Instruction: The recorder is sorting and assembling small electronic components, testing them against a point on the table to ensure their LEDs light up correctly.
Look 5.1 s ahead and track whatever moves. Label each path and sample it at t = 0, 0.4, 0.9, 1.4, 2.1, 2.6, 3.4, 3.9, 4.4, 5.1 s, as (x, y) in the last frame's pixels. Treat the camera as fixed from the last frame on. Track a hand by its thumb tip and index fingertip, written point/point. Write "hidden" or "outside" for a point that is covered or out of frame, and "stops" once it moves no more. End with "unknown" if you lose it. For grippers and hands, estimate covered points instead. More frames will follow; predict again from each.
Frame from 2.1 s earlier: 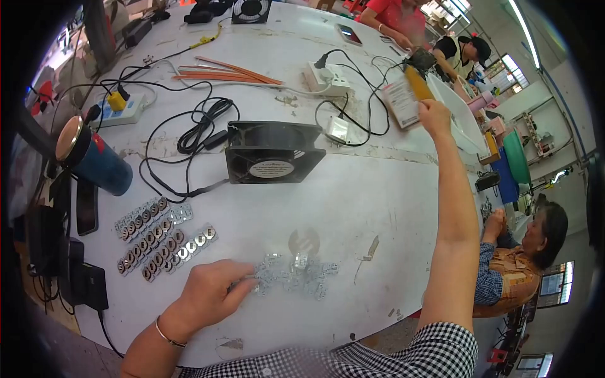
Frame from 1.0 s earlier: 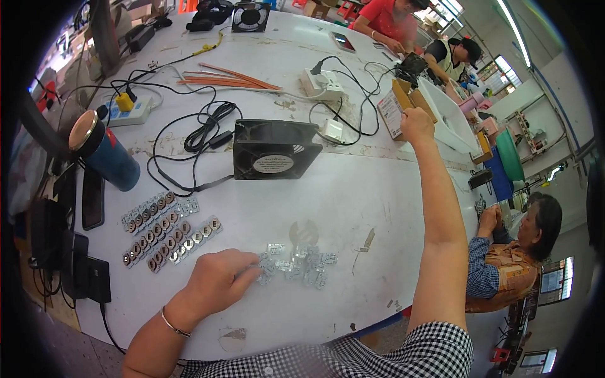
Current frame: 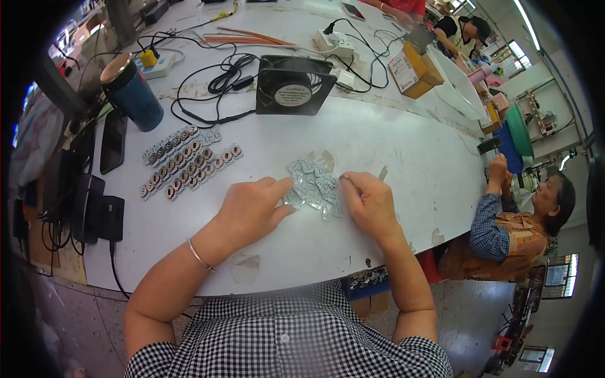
silver coin cell battery: (343, 177) (326, 171) (300, 162) (293, 173) (290, 179) (294, 180) (305, 174) (300, 173) stops
small LED circuit board: hidden (262, 186) (278, 179) (279, 183) (280, 187) (282, 188) (297, 182) (292, 177) (292, 173) (292, 172)
left hand: (287, 209)/(289, 185) (267, 194)/(274, 167) (274, 189)/(283, 163) (275, 193)/(281, 162) (273, 197)/(283, 172) (279, 198)/(287, 176) (278, 195)/(287, 194) (277, 187)/(285, 168) (277, 178)/(283, 164) (279, 181)/(279, 172)
right hand: (347, 182)/(347, 178) (300, 152)/(299, 149) (306, 170)/(298, 163) (298, 180)/(290, 180) (293, 185)/(291, 187) (295, 187)/(298, 190) (302, 184)/(305, 198) (301, 182)/(302, 186) (300, 177)/(298, 178) (302, 174)/(305, 184)

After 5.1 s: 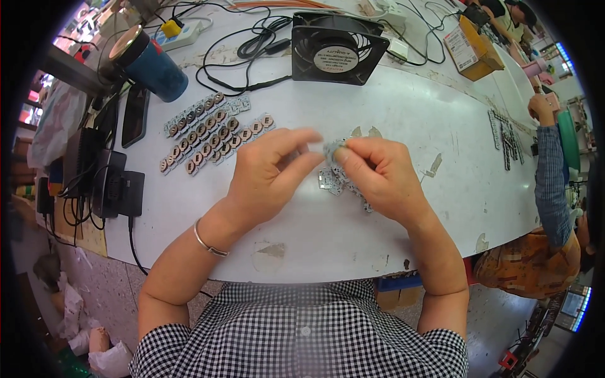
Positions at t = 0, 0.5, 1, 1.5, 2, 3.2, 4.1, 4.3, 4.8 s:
silver coin cell battery: (340, 147) (337, 152) (329, 160) (342, 152) (339, 153) (390, 119) (381, 118) (383, 119) (363, 135)
strip of small circuit boards: (212, 146) (212, 146) (212, 146) (212, 146) (212, 146) (212, 146) (222, 130) (220, 107) (256, 123)
strip of small circuit boards: (243, 137) (243, 137) (243, 137) (243, 137) (243, 137) (243, 137) (243, 137) (252, 146) (248, 144)
small LED circuit board: (331, 150) (316, 160) (318, 166) (332, 155) (329, 156) hidden hidden hidden hidden
left hand: (315, 161)/(314, 150) (301, 168)/(330, 138) (305, 175)/(336, 135) (310, 162)/(327, 139) (305, 162)/(319, 147) (317, 178)/(319, 164) (222, 139)/(219, 130) (219, 111)/(221, 96) (245, 130)/(251, 125)
right hand: (342, 154)/(345, 165) (340, 161)/(334, 159) (329, 169)/(331, 175) (342, 159)/(343, 161) (338, 163)/(338, 164) (388, 127)/(382, 124) (377, 125)/(373, 122) (379, 127)/(374, 124) (362, 142)/(357, 139)

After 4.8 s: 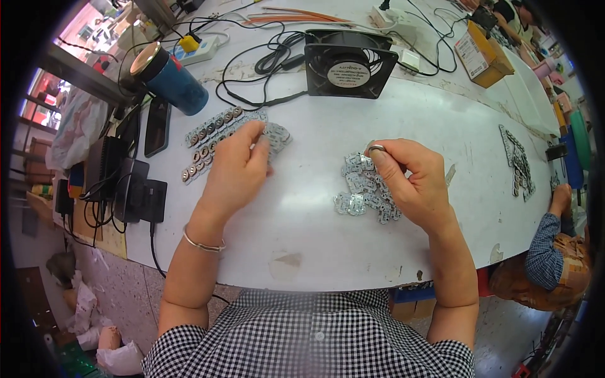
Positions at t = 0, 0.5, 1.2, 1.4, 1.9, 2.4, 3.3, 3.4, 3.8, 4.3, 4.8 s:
silver coin cell battery: (376, 148) (336, 215) (378, 159) (346, 184) (363, 165) (331, 206) (369, 160) (367, 163) (363, 172) (363, 179) (348, 187)
strip of small circuit boards: (274, 138) (307, 173) (337, 179) (330, 185) (327, 181) (301, 159) (332, 177) (333, 178) (339, 183) (340, 187) (334, 192)
left hand: (265, 144)/(270, 140) (304, 163)/(320, 134) (299, 178)/(310, 152) (332, 201)/(344, 172) (323, 190)/(333, 182) (292, 155)/(291, 128) (325, 189)/(338, 170) (326, 190)/(339, 175) (327, 194)/(338, 182) (330, 198)/(341, 186) (331, 204)/(338, 197)
right hand: (375, 156)/(371, 152) (341, 223)/(336, 215) (376, 169)/(369, 167) (352, 185)/(344, 182) (363, 173)/(359, 171) (339, 207)/(332, 201) (373, 165)/(363, 165) (369, 169)/(360, 165) (364, 180)/(356, 176) (364, 189)/(362, 184) (350, 198)/(353, 196)

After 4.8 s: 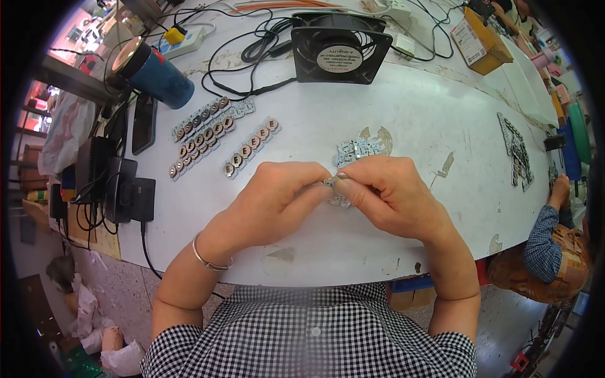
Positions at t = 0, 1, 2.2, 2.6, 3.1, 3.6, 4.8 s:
silver coin cell battery: (341, 177) (355, 155) (344, 165) (341, 164) (335, 183) (351, 186) (356, 152)
small LED circuit board: hidden hidden hidden hidden hidden (339, 194) (345, 157)
left hand: (324, 196)/(332, 188) (317, 170)/(332, 143) (321, 169)/(323, 152) (329, 189)/(340, 142) (332, 198)/(350, 148) (320, 216)/(323, 215) (327, 176)/(332, 162)
right hand: (344, 189)/(347, 187) (352, 163)/(354, 174) (350, 169)/(346, 172) (346, 172)/(346, 174) (339, 193)/(343, 191) (350, 191)/(352, 204) (356, 161)/(364, 172)

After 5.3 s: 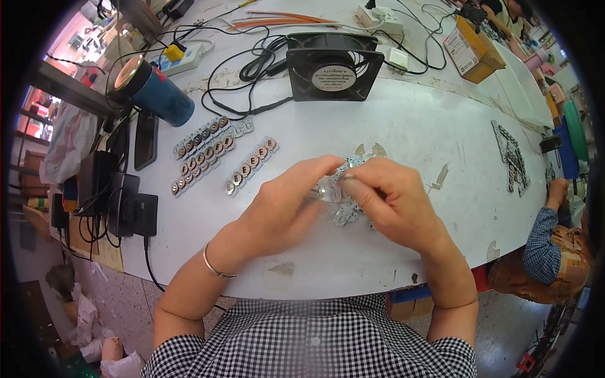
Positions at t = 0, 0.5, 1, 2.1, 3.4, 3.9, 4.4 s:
silver coin cell battery: (346, 178) hidden hidden (345, 180) (343, 176) (348, 165) (347, 167)
small LED circuit board: hidden hidden hidden (333, 186) (334, 181) (337, 172) (337, 173)
left hand: (318, 200)/(336, 164) (321, 229)/(349, 157) (321, 233)/(344, 148) (313, 193)/(325, 174) (315, 186)/(325, 171) (320, 185)/(323, 169) (323, 188)/(325, 177)
right hand: (352, 185)/(349, 182) (334, 213)/(329, 209) (336, 223)/(336, 222) (343, 186)/(347, 200) (342, 185)/(350, 195) (346, 172)/(343, 181) (345, 176)/(341, 185)

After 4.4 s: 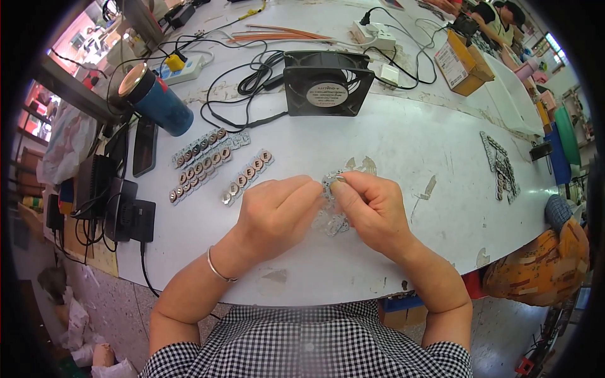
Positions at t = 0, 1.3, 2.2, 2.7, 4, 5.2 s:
silver coin cell battery: (338, 180) (328, 202) (339, 187) (335, 189) (333, 189) (338, 200)
small LED circuit board: hidden (314, 208) (327, 192) (325, 194) hidden hidden
left hand: (316, 199)/(318, 188) (317, 219)/(328, 179) (310, 198)/(318, 178) (307, 199)/(316, 184) (305, 210)/(332, 160) (311, 224)/(318, 217)
right hand: (336, 187)/(333, 197) (329, 215)/(332, 212) (338, 192)/(343, 206) (332, 196)/(331, 201) (335, 196)/(328, 195) (335, 211)/(337, 225)

